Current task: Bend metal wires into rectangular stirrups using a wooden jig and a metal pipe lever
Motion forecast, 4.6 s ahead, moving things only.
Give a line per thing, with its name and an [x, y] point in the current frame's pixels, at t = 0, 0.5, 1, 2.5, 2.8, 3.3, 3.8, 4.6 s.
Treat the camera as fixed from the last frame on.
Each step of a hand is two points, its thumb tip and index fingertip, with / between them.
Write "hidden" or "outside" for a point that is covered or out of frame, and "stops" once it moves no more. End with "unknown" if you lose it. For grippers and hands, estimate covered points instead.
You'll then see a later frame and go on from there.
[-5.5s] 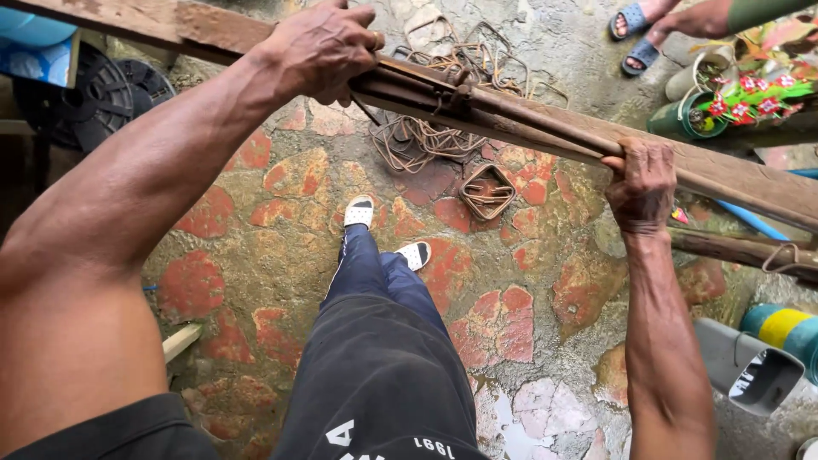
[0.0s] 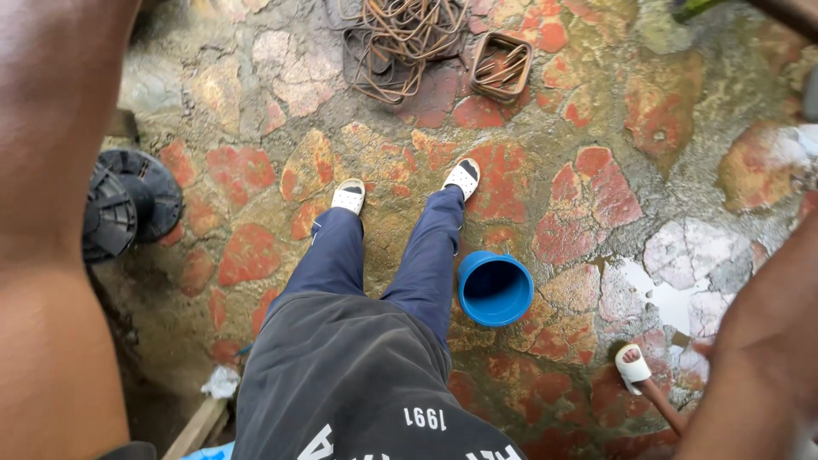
metal pipe lever: hidden [592, 212] [486, 214] [461, 346] [473, 360] [482, 364] [518, 324] [578, 236]
bent steel rebar rod: hidden hidden hidden [441, 64] [458, 69] outside outside outside

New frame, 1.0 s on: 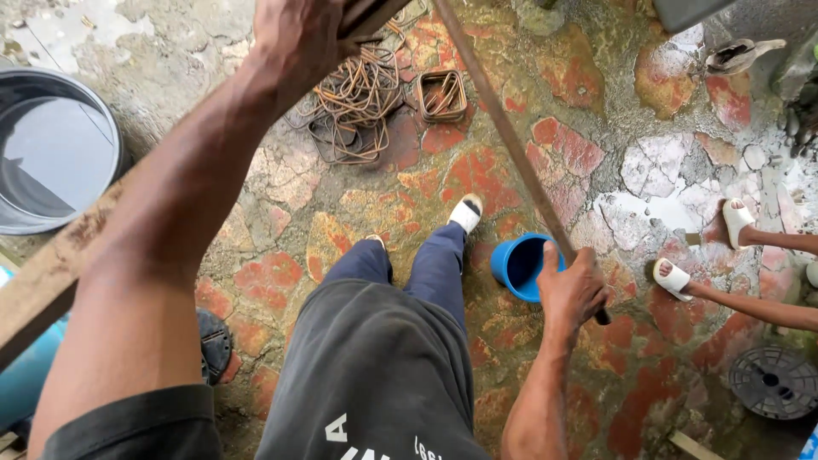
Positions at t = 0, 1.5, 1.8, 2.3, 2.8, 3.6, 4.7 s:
metal pipe lever: [521, 164] [535, 301] [556, 297] [568, 288] [583, 230] [616, 104] hidden
bent steel rebar rod: hidden [423, 94] [447, 86] outside outside outside outside
left hand: [360, 51]/[332, 1] [414, 400]/[391, 416] [420, 324]/[402, 333] [380, 283]/[367, 290] [361, 152]/[365, 159] [343, 39]/[344, 21] [267, 25]/outside
right hand: [548, 245]/[571, 267] [606, 361]/[579, 383] [616, 342]/[609, 376] [601, 304]/[596, 348] [607, 289]/[619, 298] [702, 141]/[705, 154] unknown

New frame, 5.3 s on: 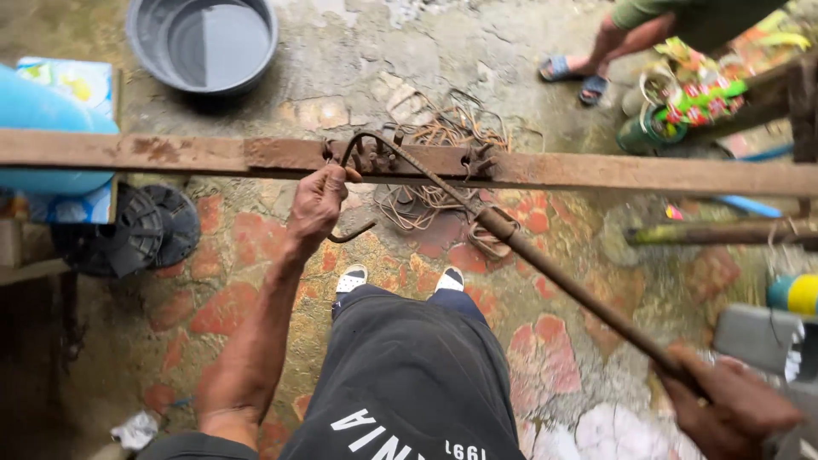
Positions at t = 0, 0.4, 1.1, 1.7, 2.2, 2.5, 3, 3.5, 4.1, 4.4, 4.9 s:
metal pipe lever: [598, 307] [637, 171] [632, 170] [621, 172] [621, 174] [644, 175] [633, 167] [633, 170] [629, 153] stops
bent steel rebar rod: [373, 137] [401, 145] [408, 157] [398, 158] [397, 156] [402, 154] [391, 159] [400, 163] [389, 162] [388, 162] [389, 169]
left hand: [344, 169]/[360, 183] [384, 189]/[401, 196] [394, 204]/[407, 201] [385, 210]/[406, 204] [380, 225]/[404, 228] [384, 222]/[404, 221] [392, 218]/[390, 198] [393, 218]/[390, 196] [394, 214]/[392, 193] [398, 212]/[398, 190] [410, 262]/[409, 245]
right hand: [668, 374]/[665, 356] [698, 187]/[708, 170] [642, 180]/[647, 165] [634, 185]/[631, 164] [626, 186]/[626, 164] [636, 187]/[664, 148] [755, 196]/[784, 177] [766, 202]/[807, 204] [763, 182]/[782, 193] [766, 182]/[790, 176] [762, 186]/[788, 191]

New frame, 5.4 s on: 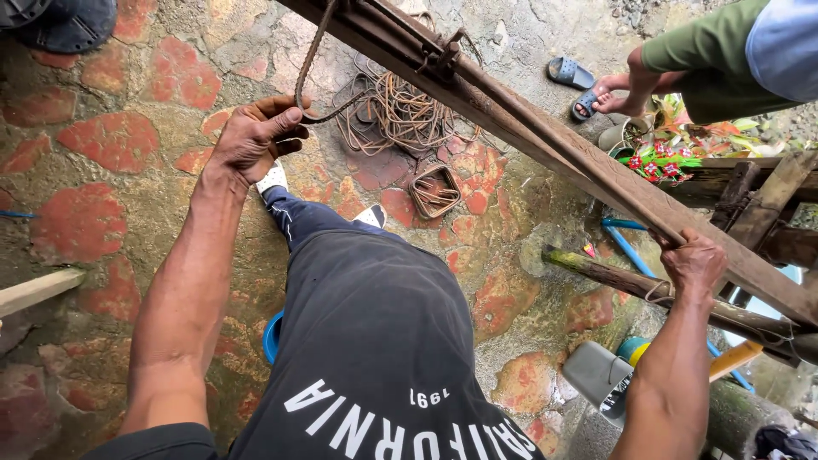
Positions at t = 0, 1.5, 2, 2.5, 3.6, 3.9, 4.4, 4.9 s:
metal pipe lever: [575, 156] [578, 157] [546, 193] [515, 229] [355, 256] [333, 289] [295, 345] [284, 374]
bent steel rebar rod: [326, 20] [337, 8] outside outside outside [342, 3] [325, 52] [296, 88]
left hand: [301, 114]/[308, 102] [292, 98]/[309, 104] [315, 93]/[317, 97] [302, 102]/[298, 97] [305, 114]/[308, 109] [306, 115]/[302, 109] [294, 119]/[294, 129] [216, 189]/[221, 191]

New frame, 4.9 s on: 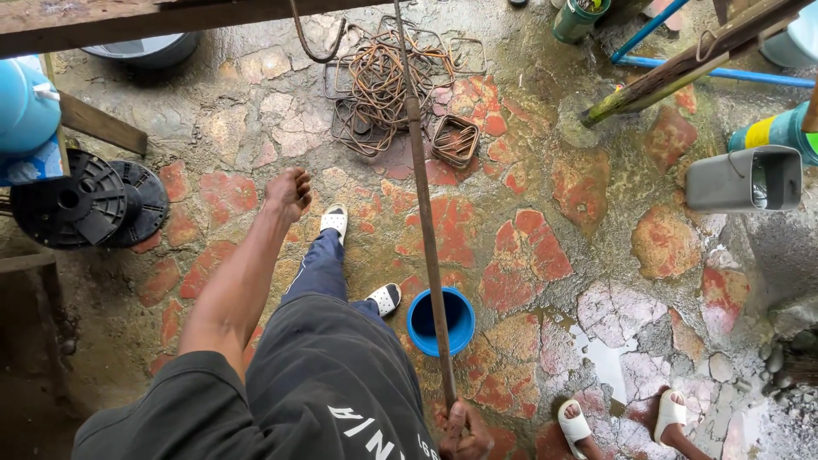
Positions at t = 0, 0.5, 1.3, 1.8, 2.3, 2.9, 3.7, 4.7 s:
metal pipe lever: [432, 262] [451, 246] [431, 216] hidden hidden [432, 276] [423, 253] [417, 228]
bent steel rebar rod: [300, 31] [299, 20] outside outside outside [324, 32] outside outside
left hand: [299, 173]/[302, 170] [288, 195]/[291, 194] [280, 67]/[312, 69] [282, 31]/[302, 52] [287, 30]/[300, 53] [281, 17]/[282, 47] [265, 12]/[296, 39] [269, 113]/[271, 128]
right hand: [461, 403]/[444, 406] [472, 378]/[485, 369] [424, 288]/[442, 313] unknown

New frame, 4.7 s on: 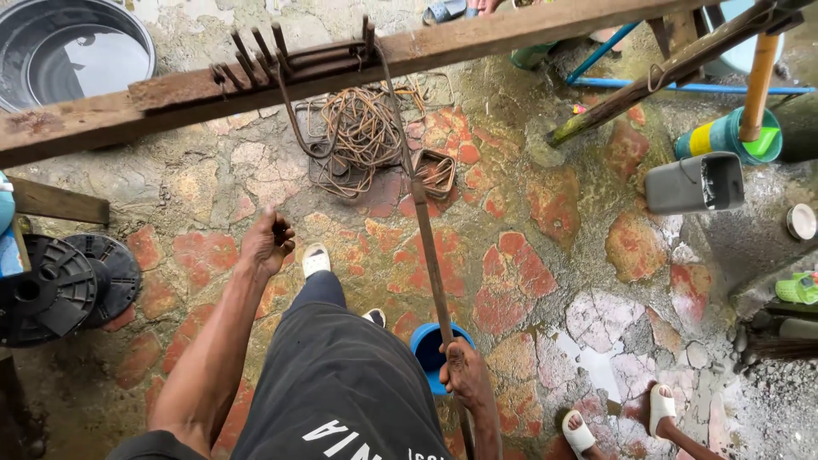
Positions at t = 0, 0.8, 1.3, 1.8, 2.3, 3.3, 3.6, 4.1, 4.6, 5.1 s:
metal pipe lever: [441, 307] [442, 166] [412, 163] [490, 92] outside [484, 23] [501, 31] [497, 41] stops
bent steel rebar rod: [284, 77] [268, 51] [275, 70] [324, 178] [256, 86] [282, 97] stops
left hand: [275, 204]/[278, 219] [277, 79]/[291, 85] outside/[312, 0] [307, 88]/[320, 86] [265, 103]/[275, 95] [282, 110]/[297, 110] stops
right hand: [451, 346]/[440, 354] [444, 221]/[472, 232] [455, 220]/[478, 236] [515, 93]/[528, 94] outside [506, 23]/[505, 7] [578, 17]/outside [602, 30]/[631, 16] [596, 28]/[621, 21] [592, 20]/[618, 21]

